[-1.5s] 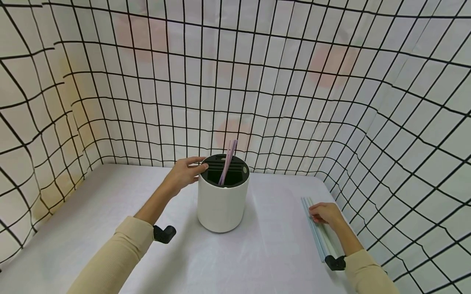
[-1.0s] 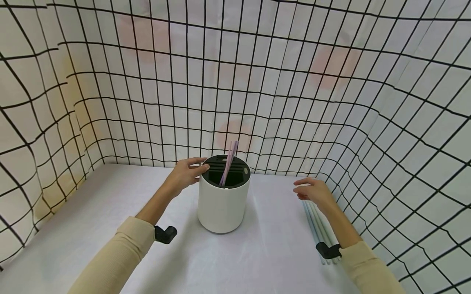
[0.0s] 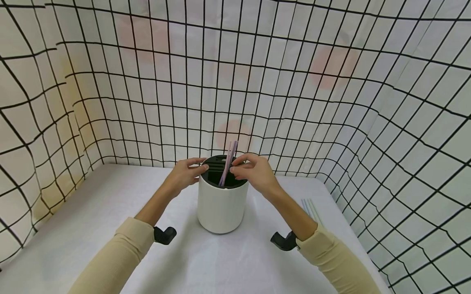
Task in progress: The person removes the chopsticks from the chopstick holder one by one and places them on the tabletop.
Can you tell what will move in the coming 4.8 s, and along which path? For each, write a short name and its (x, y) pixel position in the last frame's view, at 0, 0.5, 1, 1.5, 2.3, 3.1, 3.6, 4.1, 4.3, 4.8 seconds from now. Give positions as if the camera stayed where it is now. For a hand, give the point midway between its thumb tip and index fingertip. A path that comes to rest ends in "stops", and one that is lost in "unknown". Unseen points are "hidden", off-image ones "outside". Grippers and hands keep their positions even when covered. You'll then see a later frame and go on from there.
pink chopstick: (226, 164) (226, 165) (226, 164) (228, 164) (242, 146) (279, 144) (297, 163) (302, 185) (303, 196) (308, 221)
right hand: (235, 167) (230, 171) (229, 171) (230, 168) (247, 141) (286, 130) (300, 149) (307, 170) (307, 179) (307, 200)

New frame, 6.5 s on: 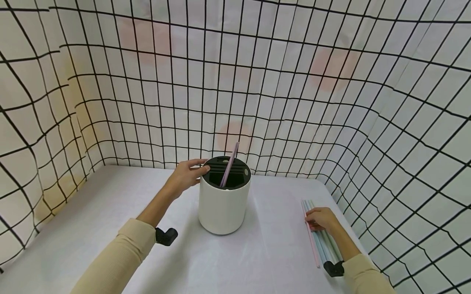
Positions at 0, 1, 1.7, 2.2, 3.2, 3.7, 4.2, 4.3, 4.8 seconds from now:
pink chopstick: (230, 165) (230, 165) (230, 165) (230, 165) (229, 164) (240, 153) (261, 139) (266, 140) (280, 161)
right hand: (308, 217) (285, 174) (241, 165) (234, 167) (233, 163) (245, 146) (268, 124) (272, 124) (286, 142)

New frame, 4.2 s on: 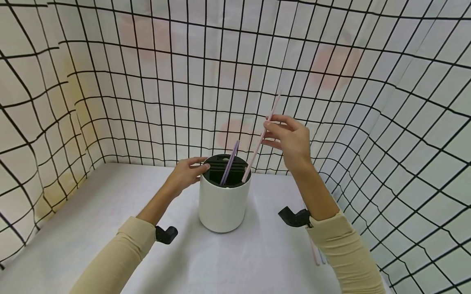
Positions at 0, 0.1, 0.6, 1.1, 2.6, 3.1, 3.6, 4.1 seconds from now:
pink chopstick: (261, 137) (267, 138) (281, 160) (292, 174) (306, 225) (305, 229) stops
right hand: (268, 122) (273, 122) (287, 141) (298, 156) (305, 201) (303, 208) stops

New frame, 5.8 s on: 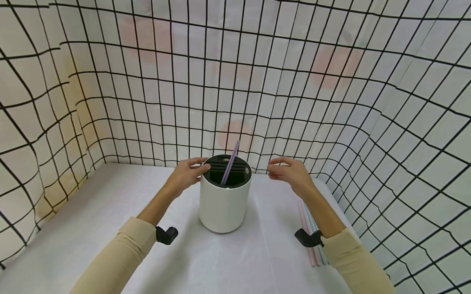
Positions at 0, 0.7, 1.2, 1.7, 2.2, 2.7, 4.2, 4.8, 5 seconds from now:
purple chopstick: (230, 163) (230, 163) (230, 163) (233, 159) (241, 149) (260, 132) (291, 190) (302, 218) (301, 220)
right hand: (271, 165) (235, 165) (234, 167) (236, 161) (248, 141) (267, 122) (293, 170) (302, 193) (300, 198)

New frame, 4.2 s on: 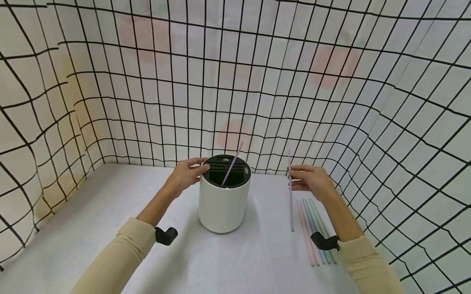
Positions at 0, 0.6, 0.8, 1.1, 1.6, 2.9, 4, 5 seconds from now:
purple chopstick: (291, 189) (301, 217) (300, 219) (298, 223) (300, 227) (306, 249) stops
right hand: (293, 170) (301, 193) (300, 198) (298, 204) (300, 209) (303, 210) (253, 164) (234, 167)

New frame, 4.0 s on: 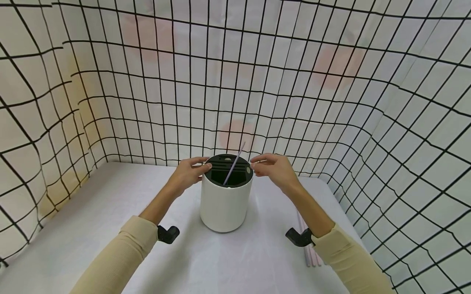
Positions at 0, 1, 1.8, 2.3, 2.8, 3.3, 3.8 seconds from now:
purple chopstick: (234, 163) (234, 163) (240, 150) (266, 132) (282, 145) (288, 176) (293, 205)
right hand: (255, 164) (236, 166) (246, 143) (270, 118) (288, 130) (292, 159) (296, 185)

